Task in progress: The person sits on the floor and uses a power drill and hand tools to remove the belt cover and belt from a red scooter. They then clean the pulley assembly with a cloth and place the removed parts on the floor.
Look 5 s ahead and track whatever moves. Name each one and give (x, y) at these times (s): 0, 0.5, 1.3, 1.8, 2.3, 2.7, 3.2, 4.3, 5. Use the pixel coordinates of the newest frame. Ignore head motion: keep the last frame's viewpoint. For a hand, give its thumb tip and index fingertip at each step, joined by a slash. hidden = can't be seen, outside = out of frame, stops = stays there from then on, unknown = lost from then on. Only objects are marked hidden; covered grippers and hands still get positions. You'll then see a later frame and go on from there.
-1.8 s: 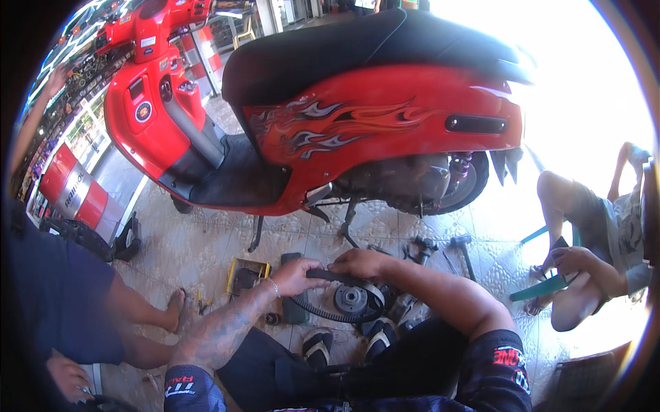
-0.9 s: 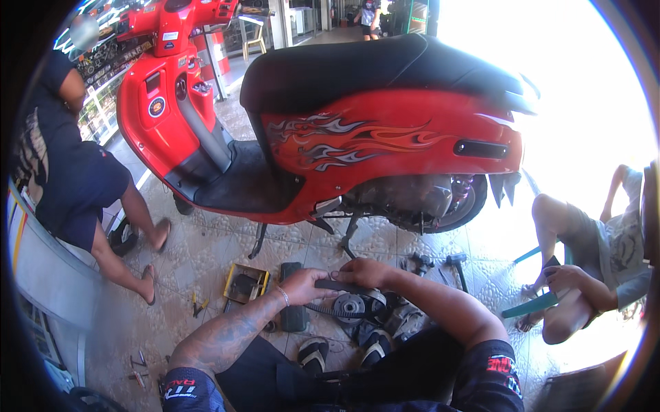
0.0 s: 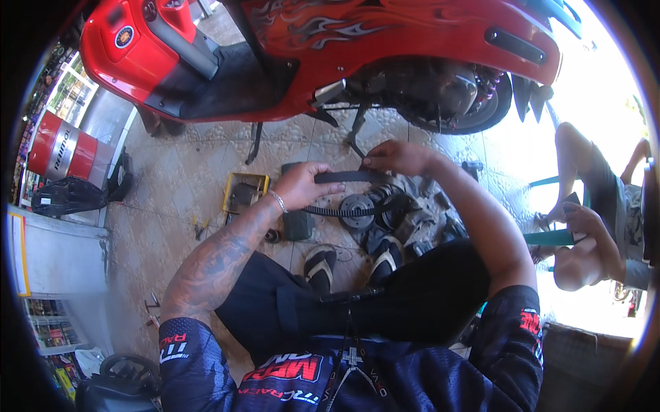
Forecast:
black toothed drive belt: (349, 194) (348, 193) (362, 164) (340, 185) (361, 157) (355, 179) (302, 201) (366, 139) (351, 159)
left hand: (342, 189)/(333, 184) (341, 187)/(332, 183) (325, 162)/(321, 165) (333, 180)/(329, 177) (339, 183)/(334, 162) (352, 232)/(340, 137) (281, 211)/(278, 154) (344, 206)/(324, 117) (349, 220)/(350, 146)
right hand: (368, 168)/(367, 168) (381, 174)/(380, 169) (389, 115)/(403, 115) (368, 156)/(373, 173) (379, 145)/(401, 125) (374, 202)/(369, 141) (332, 204)/(306, 162) (377, 142)/(392, 66) (348, 195)/(385, 91)

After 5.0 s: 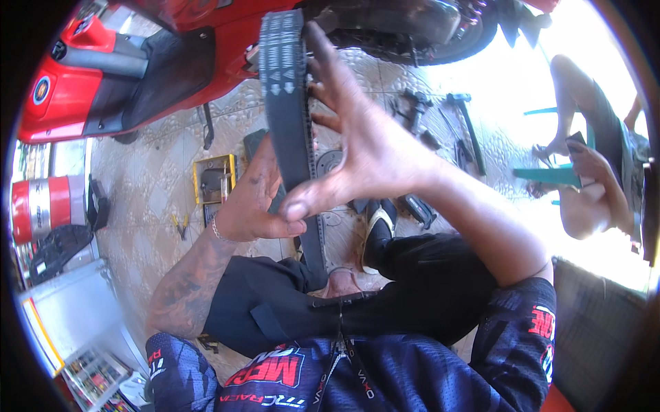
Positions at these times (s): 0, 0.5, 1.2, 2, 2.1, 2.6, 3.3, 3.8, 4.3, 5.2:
black toothed drive belt: (293, 144) (542, 319) (458, 297) (449, 299) (449, 300) (448, 298) (459, 306) (460, 307) (454, 325) hidden
left hand: (310, 229)/(297, 116) (322, 312)/(309, 168) (338, 248)/(312, 178) (334, 241)/(298, 183) (335, 240)/(299, 183) (338, 238)/(299, 184) (350, 240)/(300, 186) (351, 243)/(298, 188) (355, 249)/(301, 189) (337, 238)/(293, 190)

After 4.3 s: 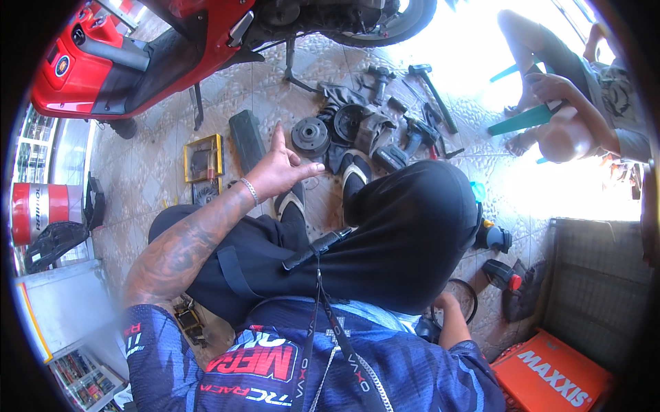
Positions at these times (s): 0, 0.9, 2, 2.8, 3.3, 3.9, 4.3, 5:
round dark clutch bell: (351, 123) (351, 123) (350, 124) (404, 88) (408, 85) (361, 104) (314, 137) (525, 208)
left hand: (320, 169)/(271, 129) (307, 173)/(268, 142) (309, 166)/(270, 139) (309, 169)/(272, 142) (310, 170)/(274, 143) (310, 156)/(281, 139) (300, 152)/(299, 149) (305, 157)/(300, 138)
right hand: (432, 301)/(436, 298) (386, 133)/(393, 128) (358, 133)/(362, 119) (404, 99)/(409, 85) (407, 95)/(413, 82) (387, 99)/(376, 101) (337, 127)/(321, 125) (535, 195)/(527, 209)

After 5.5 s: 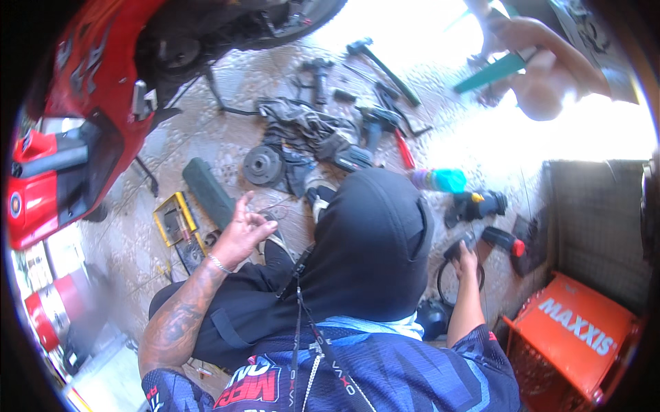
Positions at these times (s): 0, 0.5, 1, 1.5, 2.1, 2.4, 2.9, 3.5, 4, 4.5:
metal clutch pulley assembly: (263, 165) (263, 165) (263, 165) (264, 167) (283, 147) (279, 128) (289, 151) (268, 182) (277, 180) (282, 185)
dirty grey cloth: (304, 134) (304, 134) (304, 134) (304, 134) (304, 134) (304, 134) (282, 133) (236, 176) (233, 181) (233, 181)
left hand: (274, 225)/(250, 195) (278, 226)/(246, 196) (280, 224)/(246, 196) (285, 227)/(248, 195) (292, 226)/(256, 190) (292, 223)/(253, 186) (294, 225)/(255, 186) (289, 224)/(255, 192) (284, 217)/(246, 184) (278, 217)/(239, 185)
right hand: (462, 241)/(461, 242) (455, 238)/(460, 244) (328, 126)/(338, 118) (274, 187)/(248, 161) (275, 157)/(273, 117) (268, 138)/(271, 101) (283, 169)/(284, 131) (272, 202)/(257, 162) (288, 199)/(263, 166) (241, 207)/(223, 196)

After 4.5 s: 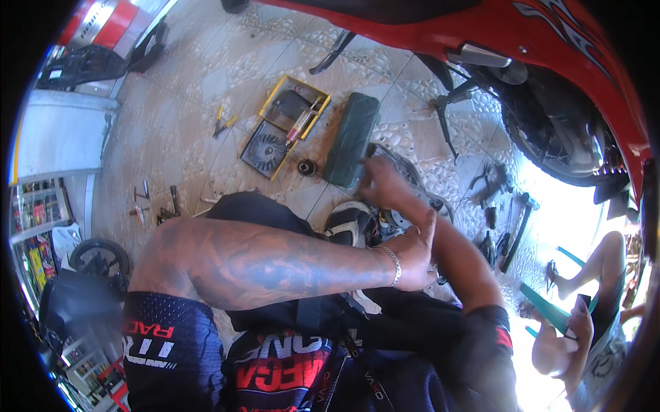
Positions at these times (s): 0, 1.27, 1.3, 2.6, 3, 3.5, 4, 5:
metal clutch pulley assembly: (393, 214) (393, 214) (393, 214) (393, 214) (393, 214) (407, 206) (407, 207) (408, 215)
large metal socket: (306, 167) (415, 210) (415, 211) (415, 210) (415, 210) (415, 210) hidden hidden
cordless impact wrench: (487, 247) (487, 247) (487, 247) (469, 259) (492, 273) (455, 230) (445, 230) (436, 222)
left hand: (428, 277)/(425, 211) (419, 257)/(412, 184) (419, 257)/(412, 185) (400, 243)/(392, 180) (398, 242)/(390, 178) (410, 243)/(398, 179) (412, 240)/(398, 175) (414, 226)/(408, 169)
right hand: (367, 187)/(366, 160) (406, 217)/(424, 205) (405, 217)/(423, 206) (478, 253)/(468, 254) (502, 269)/(494, 262) (442, 236)/(448, 222) (430, 237)/(435, 222) (428, 237)/(425, 230)

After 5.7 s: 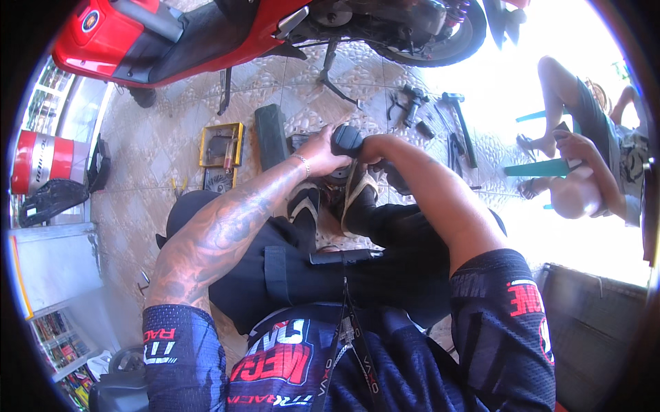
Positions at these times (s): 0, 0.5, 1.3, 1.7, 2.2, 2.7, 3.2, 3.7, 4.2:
left hand: (350, 161)/(328, 123) (347, 154)/(315, 111) (347, 166)/(353, 136) (347, 163)/(353, 134) (348, 164)/(354, 134) (348, 167)/(358, 135) (352, 168)/(359, 136) (345, 169)/(352, 136) (338, 170)/(345, 149)

